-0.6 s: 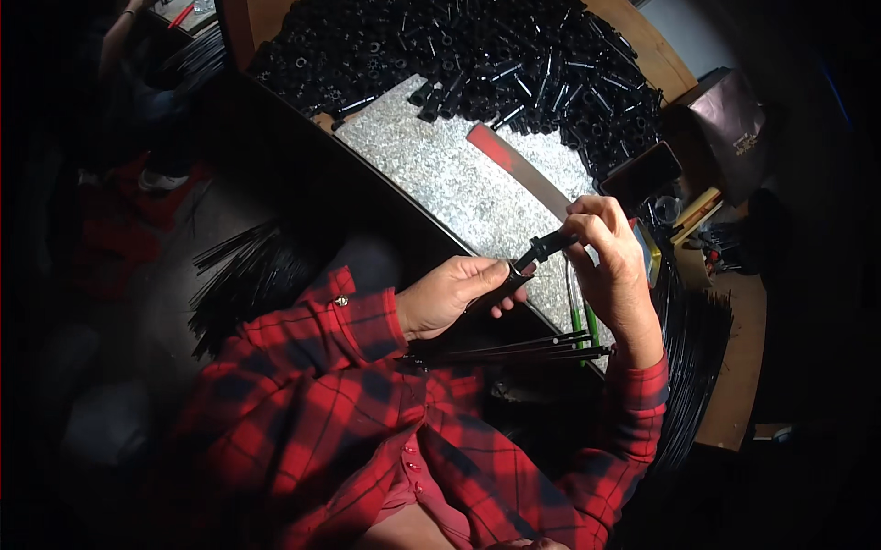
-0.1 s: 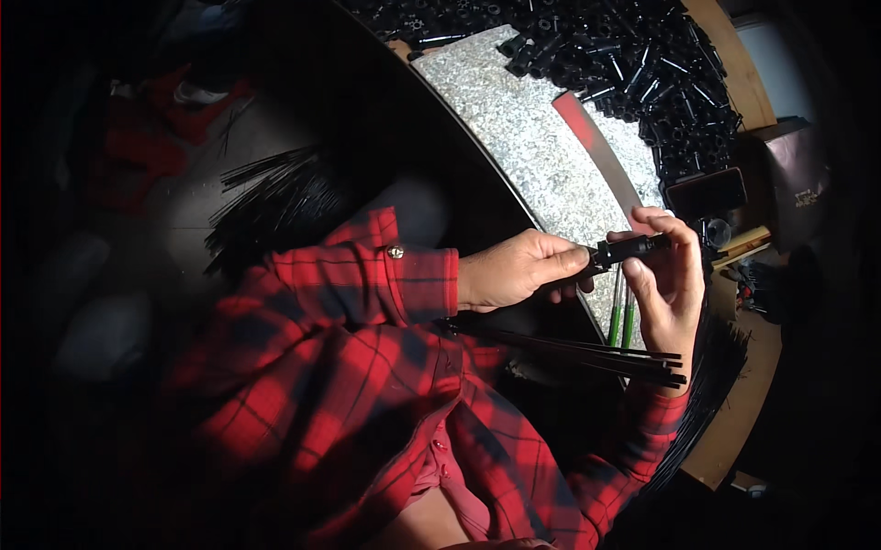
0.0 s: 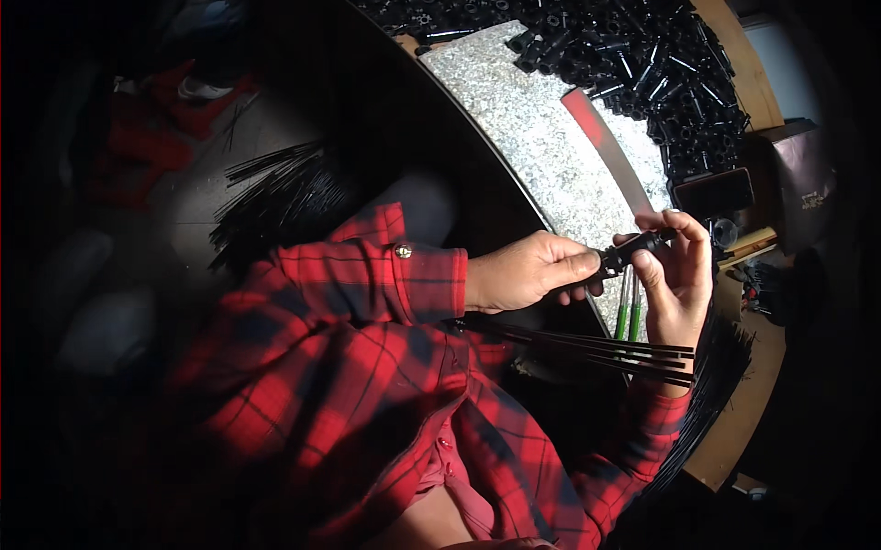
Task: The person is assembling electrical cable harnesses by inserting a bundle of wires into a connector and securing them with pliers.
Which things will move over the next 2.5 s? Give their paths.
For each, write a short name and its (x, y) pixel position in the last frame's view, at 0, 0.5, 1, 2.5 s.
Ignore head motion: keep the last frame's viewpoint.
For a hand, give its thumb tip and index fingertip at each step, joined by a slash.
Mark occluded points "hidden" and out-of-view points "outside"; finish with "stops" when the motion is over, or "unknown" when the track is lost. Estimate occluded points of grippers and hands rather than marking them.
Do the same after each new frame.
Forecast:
black plastic tubular connector: (633, 249) (631, 254) (620, 249) (592, 211)
bundle of thin black rods: (567, 345) (570, 348) (560, 349) (520, 284)
left hand: (594, 261)/(603, 289) (595, 268)/(598, 294) (589, 263)/(600, 280) (567, 220)/(587, 227)
right hand: (641, 251)/(663, 214) (632, 253)/(660, 217) (621, 248)/(648, 214) (552, 249)/(552, 255)

